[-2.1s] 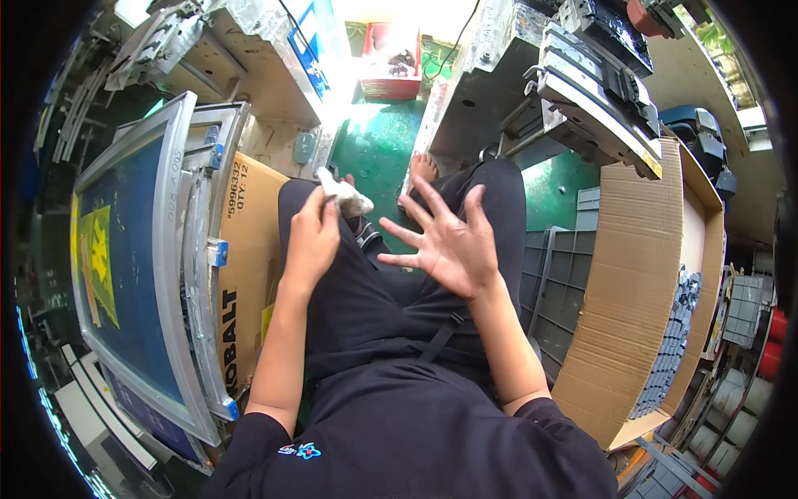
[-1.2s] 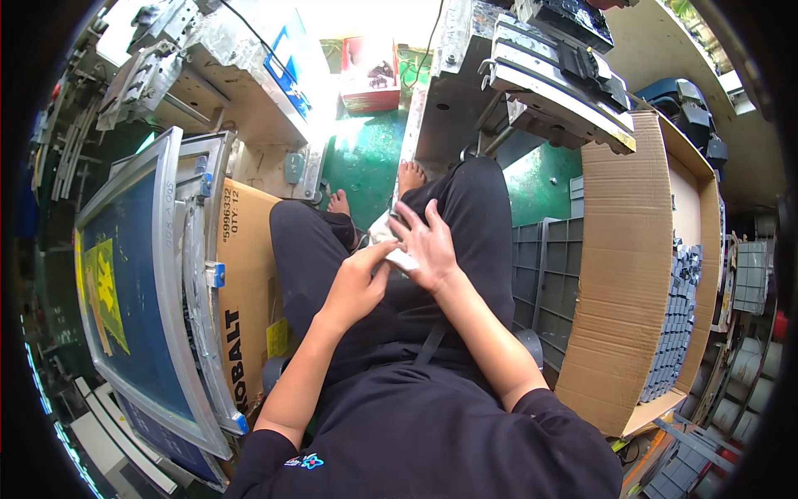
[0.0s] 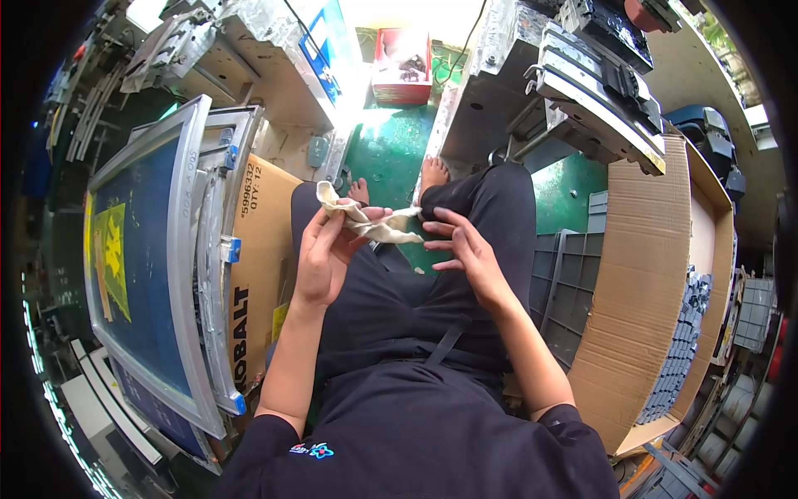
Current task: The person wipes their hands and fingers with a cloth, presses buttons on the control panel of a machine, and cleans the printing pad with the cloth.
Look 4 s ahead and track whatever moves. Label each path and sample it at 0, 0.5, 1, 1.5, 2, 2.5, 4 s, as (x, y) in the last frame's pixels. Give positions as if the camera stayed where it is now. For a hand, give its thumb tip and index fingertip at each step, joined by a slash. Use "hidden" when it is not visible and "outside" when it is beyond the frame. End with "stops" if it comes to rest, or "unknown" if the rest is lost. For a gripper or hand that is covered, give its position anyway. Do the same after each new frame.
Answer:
white cloth rag: (370, 222) (394, 238) (417, 252) (395, 242) (393, 213) (381, 239) (343, 156)
left hand: (334, 211)/(356, 203) (345, 214)/(355, 201) (407, 258)/(403, 254) (347, 215)/(382, 222) (352, 211)/(397, 203) (329, 194)/(379, 184) (327, 153)/(344, 154)
right hand: (449, 235)/(438, 215) (446, 207)/(416, 218) (457, 204)/(435, 218) (434, 219)/(424, 211) (397, 241)/(397, 219) (401, 255)/(383, 241) (473, 226)/(477, 207)

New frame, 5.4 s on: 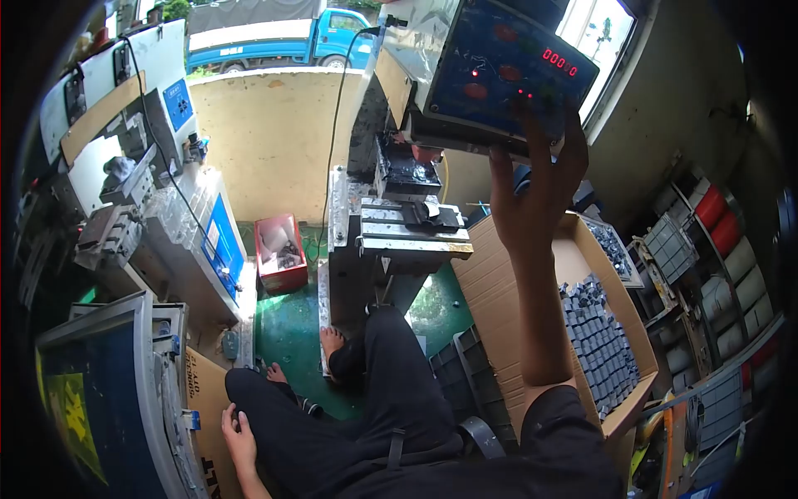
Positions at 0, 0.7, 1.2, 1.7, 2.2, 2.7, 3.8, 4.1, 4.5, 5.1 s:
right hand: (488, 149)/(524, 106) (569, 67)/(577, 46) (565, 60)/(573, 42) (570, 61)/(573, 43) stops

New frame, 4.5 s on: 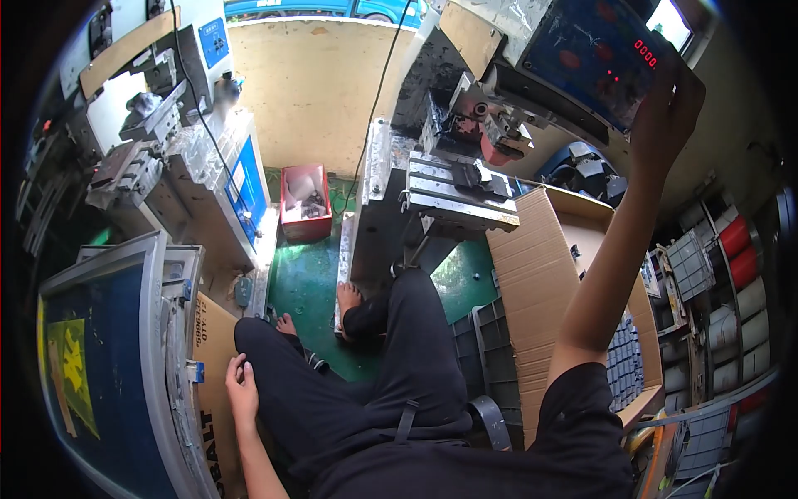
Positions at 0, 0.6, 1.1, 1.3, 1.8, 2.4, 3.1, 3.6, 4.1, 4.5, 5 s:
right hand: (660, 60)/(662, 43) (663, 61)/(663, 44) (661, 63)/(662, 47) (662, 64)/(664, 48) (658, 61)/(662, 47) (642, 58)/(661, 45) (642, 58)/(657, 43) stops

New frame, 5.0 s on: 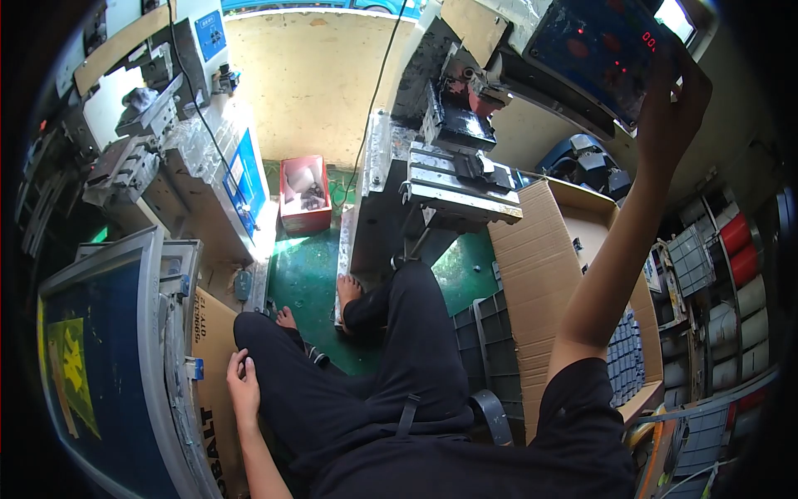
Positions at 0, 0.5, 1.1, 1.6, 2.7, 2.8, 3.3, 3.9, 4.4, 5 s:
right hand: (656, 53)/(668, 41) (654, 51)/(666, 37) (656, 51)/(666, 36) (655, 50)/(665, 35) (657, 51)/(666, 38) (657, 52)/(666, 38) (656, 52)/(667, 39) (656, 52)/(667, 38) (657, 51)/(665, 37) (548, 138)/(557, 115)

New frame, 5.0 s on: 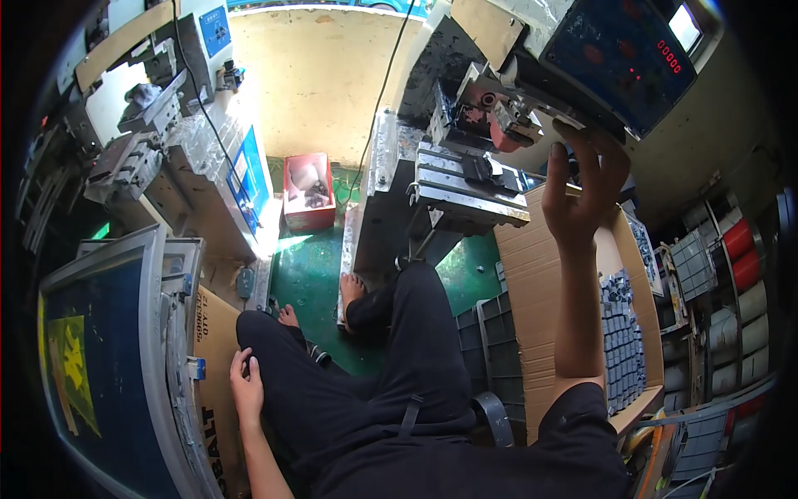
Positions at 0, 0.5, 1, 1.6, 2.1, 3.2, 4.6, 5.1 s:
white cloth rag: hidden hidden hidden hidden hidden hidden (364, 305) (377, 328)
right hand: (561, 144)/(570, 121) (502, 152)/(494, 144) (493, 139)/(488, 130) (360, 367)/(357, 362) (351, 375)/(351, 371) (333, 358)/(332, 356) (353, 332)/(351, 305) (363, 340)/(355, 325)

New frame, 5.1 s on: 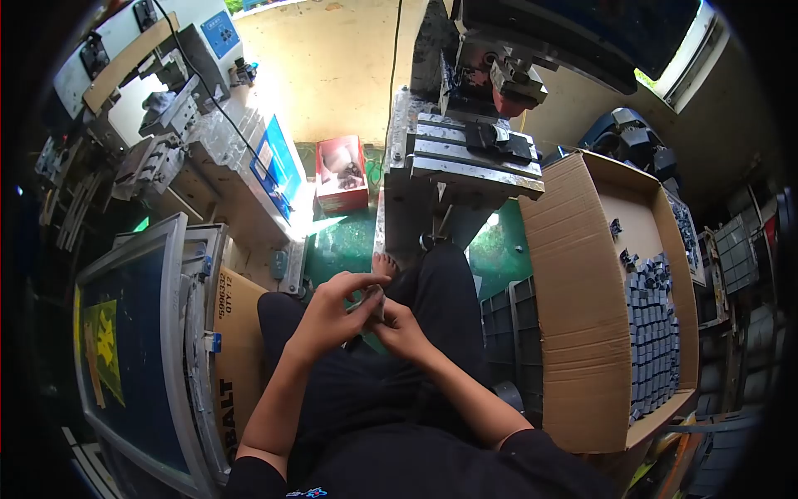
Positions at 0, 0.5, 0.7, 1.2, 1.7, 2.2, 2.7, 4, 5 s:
white cloth rag: (377, 306) (395, 300) (395, 312) (391, 280) (468, 238) (497, 92) (472, 111) (485, 115) (497, 95)
left hand: (379, 297)/(386, 279) (377, 290)/(380, 279) (377, 292)/(380, 282) (392, 305)/(404, 289) (388, 306)/(392, 292) (341, 325)/(338, 308) (324, 327)/(320, 309) stops
right hand: (365, 318)/(358, 303) (406, 319)/(385, 294) (403, 329)/(385, 314) (392, 320)/(391, 297) (463, 248)/(462, 227) (506, 104)/(497, 98) (477, 122)/(478, 119) (489, 124)/(489, 122) (496, 103)/(489, 98)

